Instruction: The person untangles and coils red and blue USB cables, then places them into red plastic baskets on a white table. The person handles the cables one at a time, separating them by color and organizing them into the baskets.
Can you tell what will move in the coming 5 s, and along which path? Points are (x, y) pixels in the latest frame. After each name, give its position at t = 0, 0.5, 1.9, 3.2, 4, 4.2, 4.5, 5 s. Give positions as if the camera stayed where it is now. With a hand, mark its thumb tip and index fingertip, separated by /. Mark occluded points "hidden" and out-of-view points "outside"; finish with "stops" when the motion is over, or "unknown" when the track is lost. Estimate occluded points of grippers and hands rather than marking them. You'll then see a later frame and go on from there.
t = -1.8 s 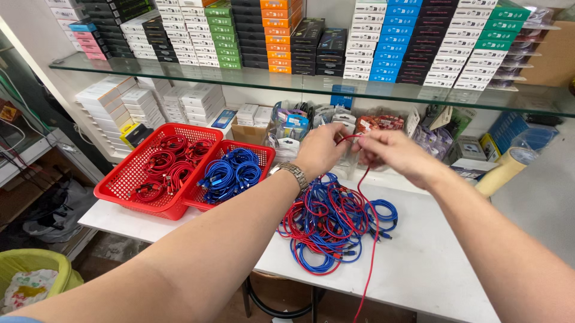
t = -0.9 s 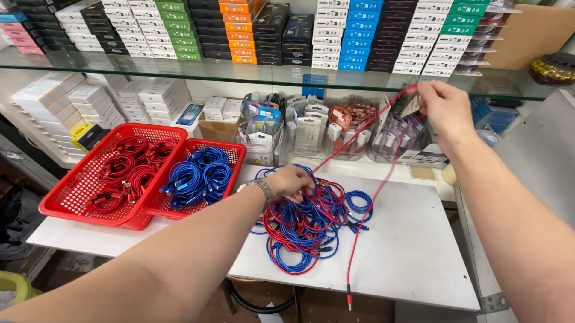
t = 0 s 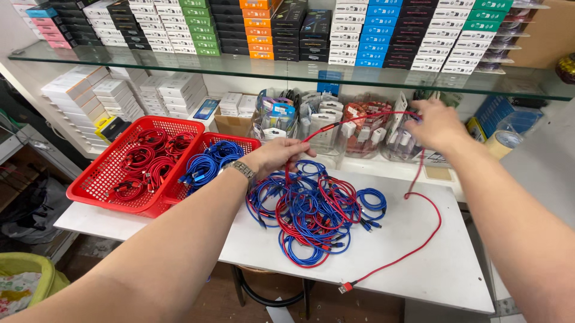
red braided USB cable: (368, 117) (351, 122) (268, 182) (307, 141) (304, 120) (268, 121) (274, 180) (263, 137)
left hand: (308, 145)/(314, 158) (271, 115)/(269, 129) (270, 119)/(278, 130) (300, 97)/(323, 102) (292, 85)/(307, 89) (287, 126)/(284, 133) (299, 162)/(292, 187) (282, 146)/(271, 149)
right hand: (405, 125)/(412, 102) (395, 127)/(389, 137) (278, 187)/(275, 209) (324, 148)/(318, 153) (315, 162)/(307, 170) (294, 187)/(289, 205) (344, 142)/(340, 148) (292, 182)/(282, 190)

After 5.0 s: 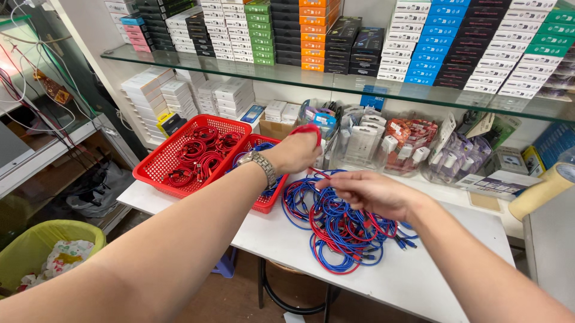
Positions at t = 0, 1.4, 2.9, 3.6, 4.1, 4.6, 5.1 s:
red braided USB cable: (310, 136) (338, 159) (369, 158) (310, 164) (202, 155) (176, 164) (177, 171)
left hand: (326, 147)/(315, 150) (328, 129)/(326, 141) (354, 153)/(356, 156) (300, 157)/(295, 156) (197, 157)/(194, 156) (166, 165)/(162, 162) (162, 178)/(165, 174)
right hand: (333, 181)/(322, 189) (357, 159)/(341, 163) (381, 156)/(368, 157) (316, 158)/(306, 155) (215, 153)/(213, 151) (190, 163)/(192, 160) (186, 175)/(188, 166)

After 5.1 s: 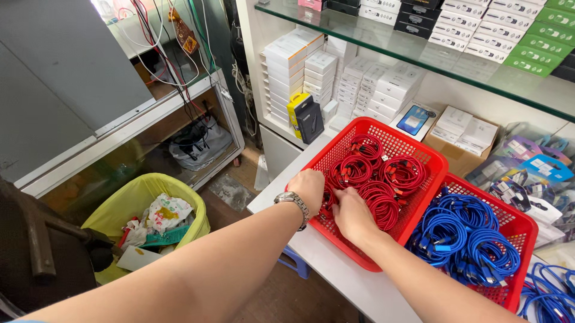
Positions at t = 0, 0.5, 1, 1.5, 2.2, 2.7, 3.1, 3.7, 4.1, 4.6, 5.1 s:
red braided USB cable: (329, 199) (335, 210) stops
left hand: (308, 203)/(312, 197) (342, 170)/(333, 173) (494, 219)/(479, 216) outside outside outside outside outside outside outside outside
right hand: (336, 205)/(337, 190) (354, 193)/(349, 192) (480, 226)/(466, 230) outside outside outside unknown

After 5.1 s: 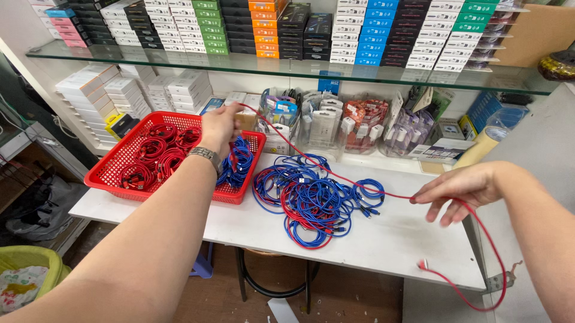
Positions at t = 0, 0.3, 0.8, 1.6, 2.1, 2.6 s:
red braided USB cable: (323, 169) (329, 147) (342, 107) (342, 138) (318, 119) (357, 123)
left hand: (239, 105)/(245, 109) (324, 132)/(329, 144) (308, 87)/(328, 87) (333, 113)/(354, 142) (331, 101)/(341, 99) (347, 89)/(366, 105)
right hand: (418, 195)/(415, 198) (335, 155)/(331, 142) (364, 128)/(361, 135) (384, 122)/(387, 129) (318, 187)/(304, 199) (379, 126)/(379, 134)

